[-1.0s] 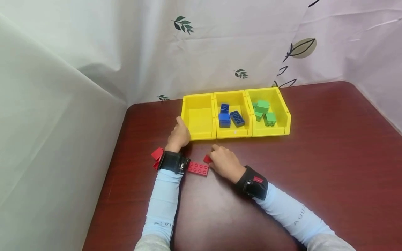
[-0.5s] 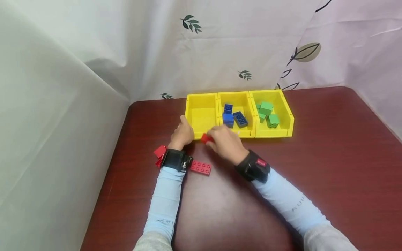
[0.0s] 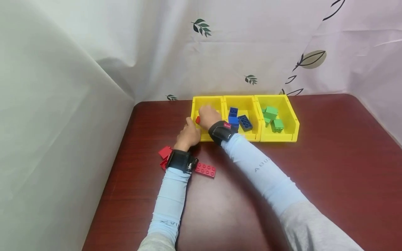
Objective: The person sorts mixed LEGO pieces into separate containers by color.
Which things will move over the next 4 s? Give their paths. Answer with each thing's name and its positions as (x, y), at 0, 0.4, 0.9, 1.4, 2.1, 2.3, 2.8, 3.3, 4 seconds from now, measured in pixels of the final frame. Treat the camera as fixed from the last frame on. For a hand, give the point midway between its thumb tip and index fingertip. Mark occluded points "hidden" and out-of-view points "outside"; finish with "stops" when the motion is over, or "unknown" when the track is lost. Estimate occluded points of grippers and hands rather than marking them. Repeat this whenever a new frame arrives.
red rectangular LEGO brick: (199, 120) (198, 125) (198, 125) (203, 127) stops
long red eight-stud LEGO brick: (205, 170) (205, 170) (205, 170) (205, 170) (204, 169) (203, 169) (203, 170) (208, 130) (201, 120)
right hand: (201, 119) (200, 122) (200, 123) (202, 121) (207, 175) (207, 175) (208, 175) (212, 136) (205, 121)

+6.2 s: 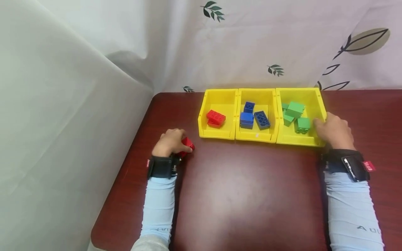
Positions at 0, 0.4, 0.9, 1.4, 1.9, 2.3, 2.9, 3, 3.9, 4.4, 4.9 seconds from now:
small square red LEGO brick: (187, 144) (187, 133) (210, 115) (220, 110) (220, 110) (232, 108) stops
small square red LEGO brick: hidden hidden hidden hidden hidden hidden (174, 143) (174, 143) (172, 143) (182, 131) (214, 109)
left hand: (188, 143) (190, 134) (210, 116) (219, 112) (220, 110) (210, 108) (177, 146) (178, 145) (174, 144) (186, 130) (218, 115)

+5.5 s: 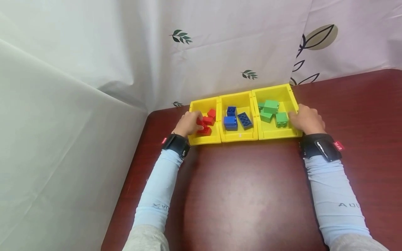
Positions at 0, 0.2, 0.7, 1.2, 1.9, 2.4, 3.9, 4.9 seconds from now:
long red LEGO brick: (175, 164) (175, 164) (175, 164) (175, 164) (174, 159) (176, 159) hidden (210, 125)
left hand: (204, 125) (204, 125) (204, 131) (180, 143) (176, 161) (176, 160) (213, 116) (196, 147)

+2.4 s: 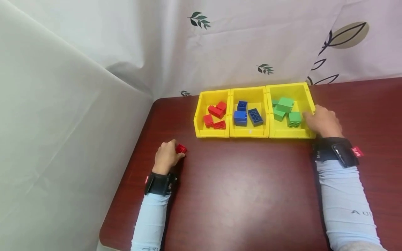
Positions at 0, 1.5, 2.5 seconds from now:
long red LEGO brick: (180, 149) hidden (219, 118)
left hand: (181, 151) (223, 109) (203, 139)

